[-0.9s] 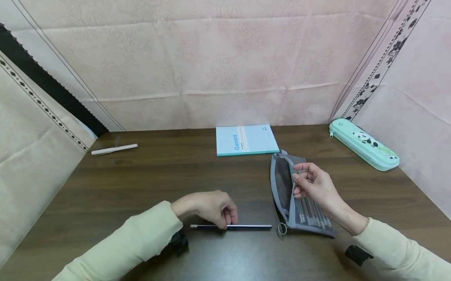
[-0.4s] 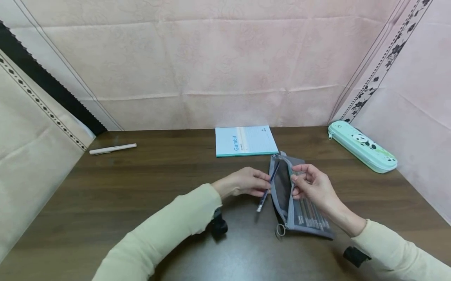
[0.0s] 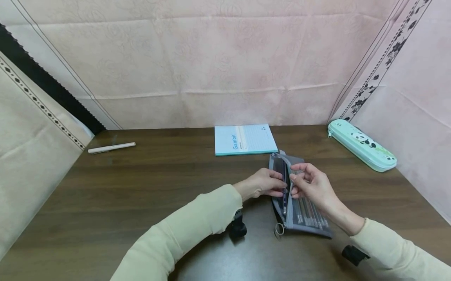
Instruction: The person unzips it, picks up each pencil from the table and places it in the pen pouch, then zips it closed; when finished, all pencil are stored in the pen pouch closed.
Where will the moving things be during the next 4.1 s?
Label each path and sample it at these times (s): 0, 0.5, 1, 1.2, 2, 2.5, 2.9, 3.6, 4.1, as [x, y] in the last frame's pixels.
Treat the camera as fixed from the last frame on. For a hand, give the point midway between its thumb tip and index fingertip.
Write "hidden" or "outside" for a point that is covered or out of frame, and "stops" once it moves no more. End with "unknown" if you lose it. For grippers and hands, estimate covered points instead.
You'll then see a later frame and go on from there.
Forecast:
gray mesh pen pouch: [297, 198] [297, 198] [292, 207] [292, 210] [290, 216] [255, 200] [241, 190] [232, 184] [232, 183]
left hand: [284, 181] [279, 181] [249, 165] [249, 170] [249, 187] [215, 184] [198, 183] [191, 184] [242, 205]
right hand: [289, 171] [289, 173] [277, 192] [274, 199] [274, 216] [288, 200] [282, 200] [269, 190] [268, 189]

